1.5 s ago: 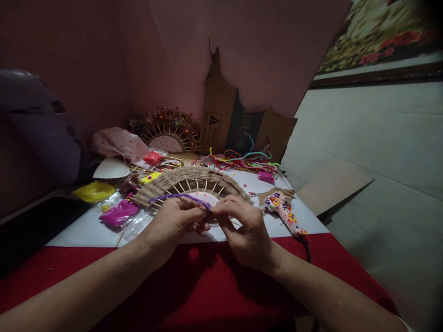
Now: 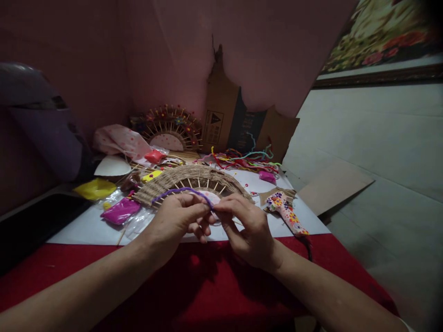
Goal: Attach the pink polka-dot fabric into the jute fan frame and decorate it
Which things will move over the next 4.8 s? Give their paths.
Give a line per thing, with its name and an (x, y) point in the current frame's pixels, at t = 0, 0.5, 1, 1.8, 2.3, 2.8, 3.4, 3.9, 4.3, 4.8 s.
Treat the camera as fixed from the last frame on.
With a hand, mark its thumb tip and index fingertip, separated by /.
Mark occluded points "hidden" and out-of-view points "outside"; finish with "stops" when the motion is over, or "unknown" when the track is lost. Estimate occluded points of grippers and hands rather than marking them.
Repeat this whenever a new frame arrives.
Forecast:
purple pipe cleaner: (187, 189) (188, 187) (198, 178) (218, 211) (219, 212) (218, 208) (211, 184) (204, 164) (206, 186) (202, 181)
left hand: (214, 209)/(212, 213) (214, 206)/(211, 214) (217, 205)/(215, 218) (218, 210)/(215, 225) (221, 214)/(221, 212) (221, 213)/(217, 210) (214, 186)/(212, 179) (205, 162)/(202, 162) (211, 180)/(208, 190) (201, 179)/(201, 186)
right hand: (222, 216)/(213, 214) (222, 213)/(214, 212) (223, 218)/(214, 221) (229, 212)/(214, 203) (228, 208)/(223, 212) (227, 207)/(224, 206) (211, 184)/(214, 190) (203, 174)/(204, 192) (190, 189)/(204, 222) (213, 188)/(204, 190)

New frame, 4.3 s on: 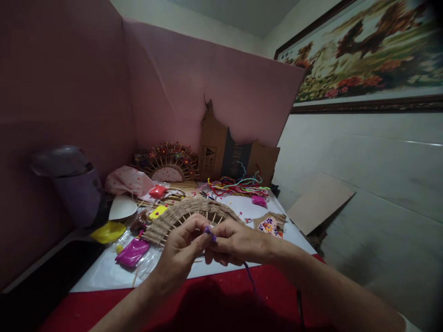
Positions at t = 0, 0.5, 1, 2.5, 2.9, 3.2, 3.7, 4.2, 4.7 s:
purple pipe cleaner: (211, 235) (207, 227) (210, 232) (232, 262) (237, 277) (236, 281) (234, 276) (235, 275) (216, 284)
left hand: (215, 233)/(213, 239) (207, 227)/(207, 232) (209, 234)/(210, 233) (207, 229)/(205, 232) (213, 235)/(210, 234) (212, 233)/(213, 236) (212, 232)/(210, 242) (216, 241)/(213, 251) (218, 241)/(217, 228)
right hand: (200, 239)/(211, 263) (216, 232)/(209, 234) (208, 234)/(214, 249) (215, 233)/(216, 244) (215, 236)/(213, 238) (217, 239)/(212, 243) (218, 237)/(213, 242) (217, 243)/(215, 247) (219, 240)/(211, 240)

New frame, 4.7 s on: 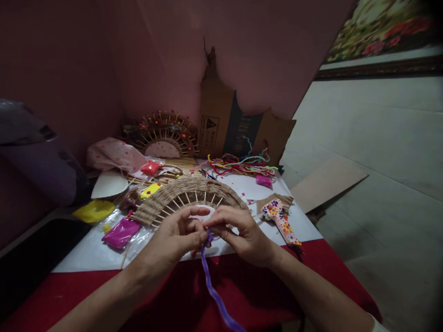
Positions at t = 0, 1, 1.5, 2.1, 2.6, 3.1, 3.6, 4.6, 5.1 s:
purple pipe cleaner: (208, 279) (187, 288) (209, 281) (232, 215) (236, 207) (239, 211) (235, 226) (210, 201) (174, 237)
left hand: (213, 230)/(213, 213) (214, 239)/(212, 223) (213, 238)/(212, 225) (208, 223)/(204, 217) (212, 229)/(211, 232) (211, 222)/(206, 232) (209, 224)/(201, 233) stops
right hand: (215, 228)/(205, 228) (219, 241)/(213, 246) (218, 235)/(207, 236) (213, 236)/(209, 234) (219, 224)/(218, 231) (217, 227)/(215, 230) (212, 235)/(210, 236) (211, 230)/(210, 235) (216, 239)/(204, 238)

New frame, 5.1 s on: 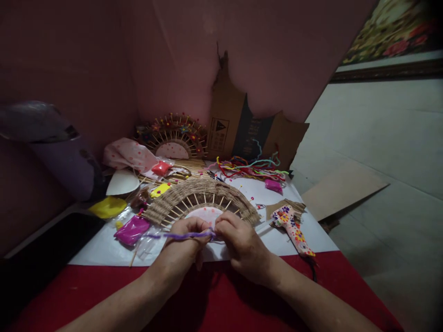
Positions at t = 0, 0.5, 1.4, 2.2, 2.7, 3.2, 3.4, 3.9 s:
purple pipe cleaner: (183, 237) (185, 222) (185, 227) (186, 227) (186, 241) (212, 276) (215, 279) (214, 274)
left hand: (215, 234)/(208, 236) (217, 227)/(213, 230) (220, 233)/(214, 234) (222, 231)/(216, 233) (221, 228)/(219, 243) (228, 239)/(221, 237) (229, 243)/(221, 239) (226, 236)/(216, 235)
right hand: (225, 242)/(213, 241) (221, 225)/(217, 227) (218, 228)/(220, 232) (221, 232)/(222, 231) (220, 236)/(224, 235) (224, 234)/(231, 223) (224, 235)/(231, 225) (220, 228)/(225, 222)

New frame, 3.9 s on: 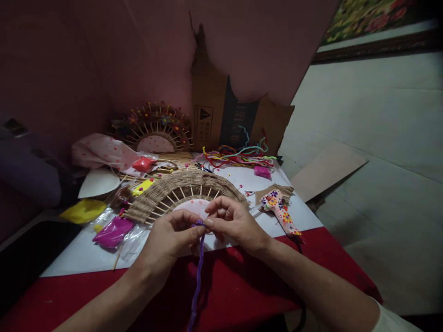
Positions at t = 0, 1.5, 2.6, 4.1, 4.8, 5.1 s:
purple pipe cleaner: (199, 267) (200, 220) (200, 222) (206, 201) (185, 206) (176, 224)
left hand: (210, 227)/(202, 227) (205, 221)/(203, 225) (204, 217)/(199, 228) (206, 224)/(202, 233) (205, 226)/(198, 231) (208, 228)/(203, 229)
right hand: (205, 221)/(211, 213) (206, 223)/(205, 227) (206, 228)/(203, 232) (209, 227)/(212, 239) (214, 224)/(207, 227) (214, 228)/(203, 231)

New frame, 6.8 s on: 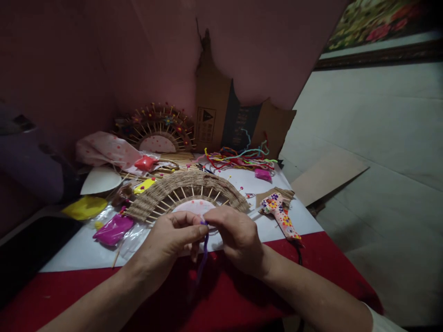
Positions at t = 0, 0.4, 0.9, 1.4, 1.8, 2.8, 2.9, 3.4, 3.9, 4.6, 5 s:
purple pipe cleaner: (204, 253) (204, 246) (204, 223) (204, 221) (217, 246) (219, 251) (218, 252) (221, 244) (229, 243) (203, 221) (202, 221)
left hand: (211, 227)/(201, 234) (206, 219)/(198, 228) (206, 217)/(202, 229) (207, 224)/(206, 228) (211, 225)/(205, 234) (211, 225)/(209, 233) (211, 227)/(209, 233) (209, 222)/(207, 224) (204, 217)/(208, 223) (206, 219)/(200, 226) (208, 225)/(204, 224)
right hand: (216, 226)/(204, 225) (201, 229)/(206, 226) (211, 231)/(210, 231) (211, 231)/(212, 234) (211, 226)/(212, 231) (214, 225)/(213, 234) (213, 225)/(213, 234) (210, 217)/(211, 225) (212, 216)/(220, 223) (205, 227)/(208, 227) (211, 225)/(212, 232)

